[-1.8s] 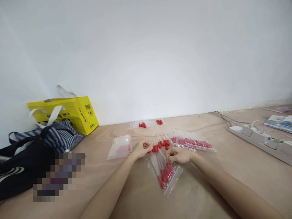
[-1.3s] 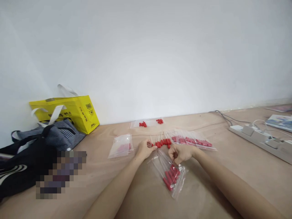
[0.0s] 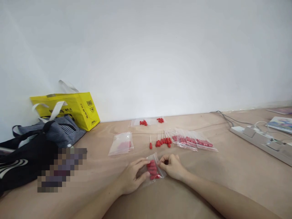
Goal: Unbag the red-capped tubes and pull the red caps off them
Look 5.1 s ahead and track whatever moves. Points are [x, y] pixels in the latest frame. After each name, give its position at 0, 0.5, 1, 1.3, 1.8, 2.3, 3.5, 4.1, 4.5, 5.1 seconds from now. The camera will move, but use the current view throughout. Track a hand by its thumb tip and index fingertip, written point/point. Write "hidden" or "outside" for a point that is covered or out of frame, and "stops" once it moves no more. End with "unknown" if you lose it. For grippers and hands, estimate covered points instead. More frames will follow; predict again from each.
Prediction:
bunch of red-capped tubes: [153, 172] [151, 175] [151, 175] [151, 175] [151, 175] [151, 174] [151, 170] [152, 169] [152, 167] [153, 165]
left hand: [148, 174]/[153, 163] [151, 163]/[156, 165] [151, 164]/[154, 167] [150, 164]/[153, 168] [150, 164]/[153, 167] [152, 164]/[155, 169] [148, 180]/[151, 159] [149, 174]/[151, 157] stops
right hand: [159, 164]/[160, 169] [154, 167]/[158, 170] [155, 166]/[159, 170] [161, 168]/[159, 166] [158, 168]/[158, 168] [159, 165]/[158, 169] [158, 166]/[156, 166] [160, 180]/[154, 169] [158, 176]/[155, 166] [156, 175]/[155, 165]

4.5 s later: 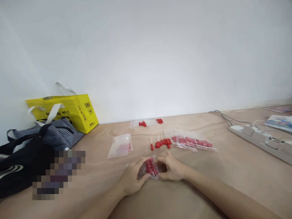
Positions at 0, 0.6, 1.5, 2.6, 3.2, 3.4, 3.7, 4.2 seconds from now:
bunch of red-capped tubes: [152, 169] [153, 167] [156, 165] [158, 164] [162, 159] [166, 155] [175, 139] [162, 138]
right hand: [158, 178]/[155, 168] [156, 177]/[154, 167] [158, 173]/[157, 166] [158, 175]/[156, 165] [162, 164]/[162, 161] [165, 159]/[166, 158] [175, 140]/[175, 139] [162, 141]/[160, 140]

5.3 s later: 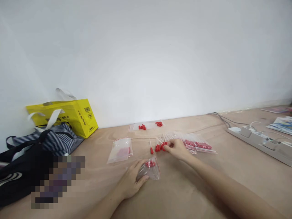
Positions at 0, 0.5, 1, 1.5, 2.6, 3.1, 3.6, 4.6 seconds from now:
clear zip bag: [149, 170] [149, 172] [150, 175] [149, 176] [145, 180] [145, 180] [145, 180] [134, 173]
empty clear zip bag: [119, 151] [119, 151] [119, 151] [119, 151] [119, 151] [119, 151] [118, 150] [113, 146]
pair of red-capped tubes: [150, 164] [150, 164] [153, 167] [162, 167] [151, 146] [147, 149] stops
left hand: [146, 177]/[149, 161] [145, 173]/[149, 164] [146, 174]/[150, 168] [146, 175]/[150, 168] [139, 160]/[143, 158] [146, 150]/[147, 144] [136, 151]/[137, 147] [110, 151]/[113, 150]
right hand: [167, 146]/[168, 150] [155, 148]/[158, 150] [155, 174]/[154, 169] [165, 171]/[164, 168] [150, 144]/[147, 145] [159, 151]/[153, 150] [163, 162]/[165, 162] [142, 168]/[145, 166]

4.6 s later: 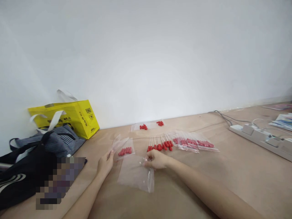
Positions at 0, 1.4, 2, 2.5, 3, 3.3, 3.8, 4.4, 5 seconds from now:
clear zip bag: [136, 173] [119, 153] stops
clear zip bag: [125, 149] [150, 175] [155, 174] [154, 177] [154, 177] [154, 176] stops
empty clear zip bag: [115, 146] [119, 152] stops
bunch of red-capped tubes: [125, 151] [155, 179] [158, 177] [156, 179] [157, 180] [156, 179] [157, 179] [155, 178] [155, 177]
left hand: [112, 151]/[115, 151] [128, 163]/[132, 153] [157, 177]/[158, 166] [158, 168]/[163, 167] [156, 168]/[160, 170] [155, 166]/[159, 170] [157, 167]/[160, 170] [156, 165]/[158, 170] [154, 183]/[159, 166]
right hand: [144, 168]/[147, 166] [161, 175]/[158, 169] [163, 167]/[163, 155] [162, 168]/[161, 154] [159, 169]/[166, 171] [162, 169]/[165, 170] [162, 170]/[164, 169] [164, 169]/[164, 174] [164, 171]/[163, 173]

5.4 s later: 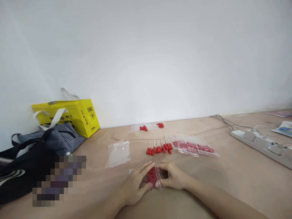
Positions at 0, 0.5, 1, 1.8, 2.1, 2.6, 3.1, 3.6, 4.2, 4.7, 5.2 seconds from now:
bunch of red-capped tubes: [152, 177] [156, 174] [163, 171] [167, 164] [169, 166] [175, 159] [163, 140] [154, 147] [158, 149] stops
red-capped tube: hidden hidden hidden hidden hidden hidden hidden hidden [161, 134] [161, 134] [159, 128]
left hand: [151, 185]/[154, 164] [149, 183]/[152, 163] [148, 181]/[151, 163] [146, 178]/[149, 164] unknown
right hand: [156, 188]/[154, 176] [163, 179]/[158, 178] [162, 180]/[156, 173] [167, 169]/[165, 163] [170, 172]/[167, 166] [174, 166]/[170, 161] [163, 142]/[159, 139] [148, 152]/[150, 146] [164, 165]/[166, 168] [162, 170]/[162, 173] [161, 174]/[160, 175]

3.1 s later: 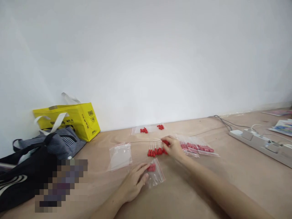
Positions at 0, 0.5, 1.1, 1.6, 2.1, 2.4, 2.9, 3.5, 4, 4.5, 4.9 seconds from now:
bunch of red-capped tubes: [164, 142] [155, 149] [159, 150] stops
red-capped tube: hidden hidden [163, 135] [163, 135] [160, 130] [159, 128] [139, 148] [146, 152] stops
pair of red-capped tubes: [151, 167] [151, 168] [151, 168] [151, 168] [151, 168] [151, 168] [151, 168] [151, 168] [152, 170] [155, 171] [167, 171]
left hand: [147, 175]/[152, 166] [151, 158]/[150, 146] [156, 156]/[157, 146] [160, 136]/[160, 134] unknown
right hand: [164, 143]/[161, 141] [150, 153]/[151, 148] [166, 166]/[168, 169] [164, 171]/[165, 174] [164, 175]/[162, 176] [164, 176]/[163, 177] [165, 176]/[163, 177] [164, 174]/[164, 176] [160, 173]/[155, 169] [156, 177]/[158, 172] [171, 176]/[169, 172]

